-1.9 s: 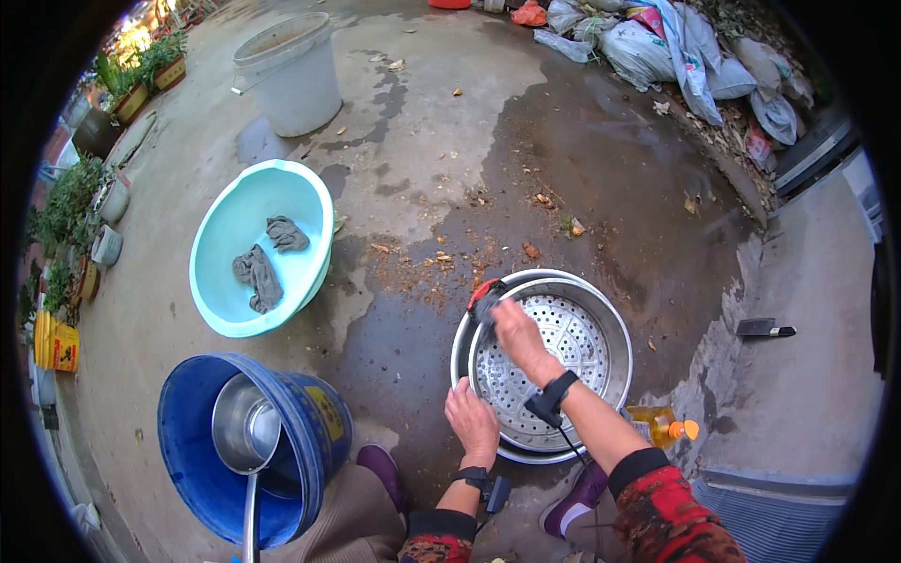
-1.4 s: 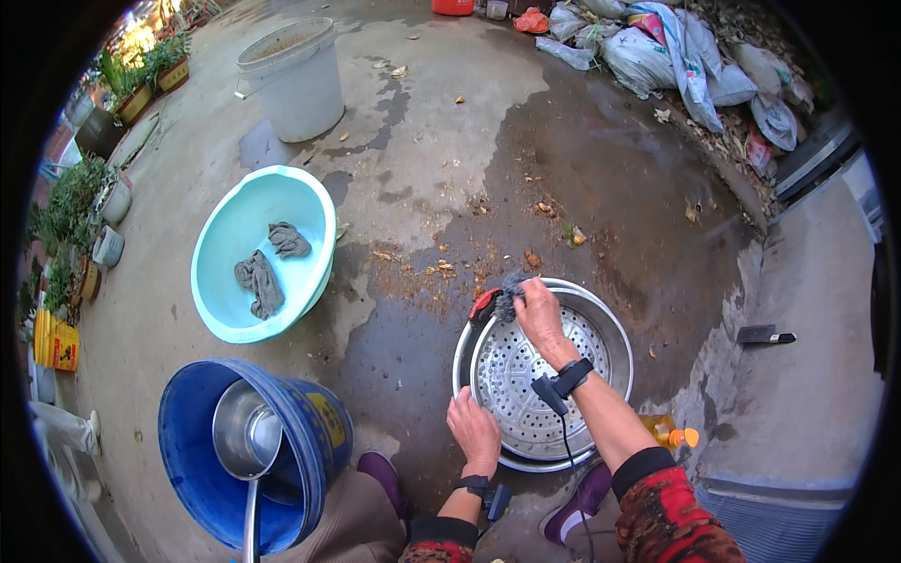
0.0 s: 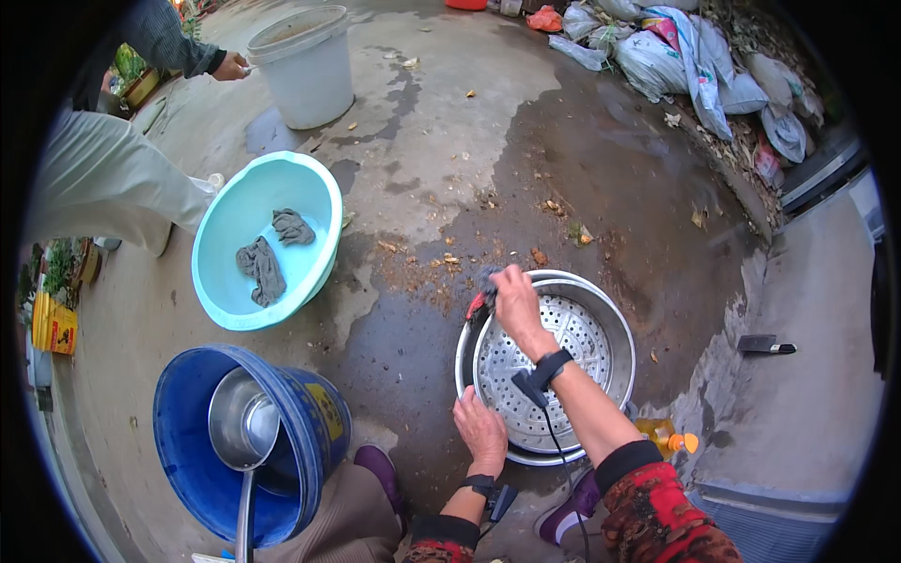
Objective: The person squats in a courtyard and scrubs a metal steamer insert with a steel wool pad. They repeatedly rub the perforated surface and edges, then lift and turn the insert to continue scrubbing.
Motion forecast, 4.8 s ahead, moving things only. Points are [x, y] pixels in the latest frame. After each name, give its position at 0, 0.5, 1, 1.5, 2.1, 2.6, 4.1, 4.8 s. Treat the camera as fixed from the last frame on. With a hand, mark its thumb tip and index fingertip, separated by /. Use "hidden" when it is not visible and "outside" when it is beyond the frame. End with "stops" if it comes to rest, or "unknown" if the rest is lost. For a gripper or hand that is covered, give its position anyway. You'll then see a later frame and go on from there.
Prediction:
steel wool pad: [490, 284] [456, 306] [483, 286] [492, 278] [483, 295] [456, 346] [486, 303] [465, 331]
right hand: [499, 299]/[490, 288] [474, 314]/[471, 314] [493, 290]/[484, 288] [507, 280]/[493, 276] [501, 293]/[488, 292] [473, 350]/[465, 350] [494, 309]/[490, 296] [480, 342]/[472, 329]

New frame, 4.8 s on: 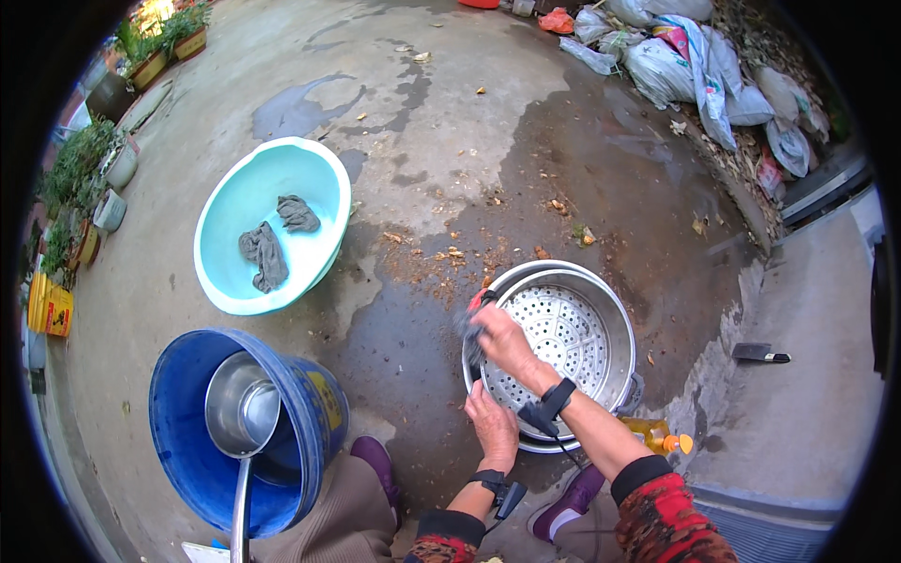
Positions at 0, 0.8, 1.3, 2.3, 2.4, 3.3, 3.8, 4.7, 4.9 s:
steel wool pad: [467, 325] [509, 351] [501, 245] [455, 262] [441, 274] [449, 299] [495, 356] [466, 356] [489, 310]
left hand: [501, 409]/[482, 385] [498, 414]/[485, 399] [492, 382]/[478, 361] [463, 326]/[458, 313] [466, 322]/[465, 311] [461, 349]/[465, 343] [473, 359]/[470, 347] [487, 371]/[485, 360] [493, 354]/[497, 340]
right hand: [482, 336]/[475, 323] [513, 355]/[507, 347] [506, 247]/[507, 235] [461, 259]/[455, 255] [447, 277]/[440, 267] [450, 301]/[447, 296] [498, 351]/[493, 348] [477, 356]/[468, 345] [491, 303]/[485, 292]

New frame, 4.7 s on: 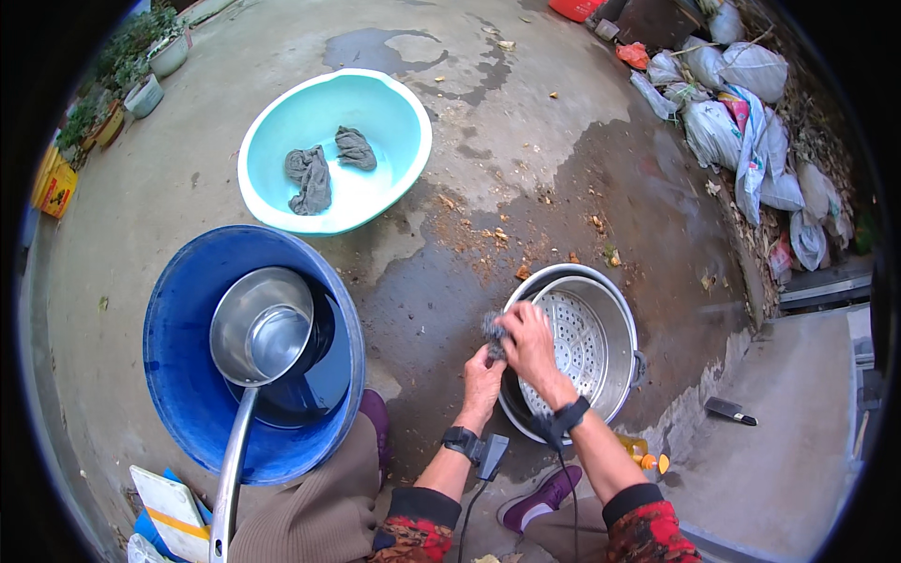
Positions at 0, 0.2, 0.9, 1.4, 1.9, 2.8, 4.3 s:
perforated metal steamer insert: [572, 348] [574, 349] [620, 333] [607, 335] [614, 341] [595, 347] [573, 352]
steel wool pad: [496, 334] [528, 296] [676, 332] [673, 348] [662, 335] [636, 354] [627, 391]
left hand: [508, 353]/[506, 342] [526, 337]/[529, 326] [645, 355]/[646, 322] [646, 377]/[650, 339] [645, 394]/[647, 369] [619, 387]/[608, 360] [503, 349]/[510, 346]
right hand: [506, 336]/[501, 323] [532, 290]/[529, 278] [686, 326]/[672, 313] [683, 343]/[674, 330] [663, 337]/[667, 324] [642, 344]/[637, 339] [636, 385]/[626, 384]

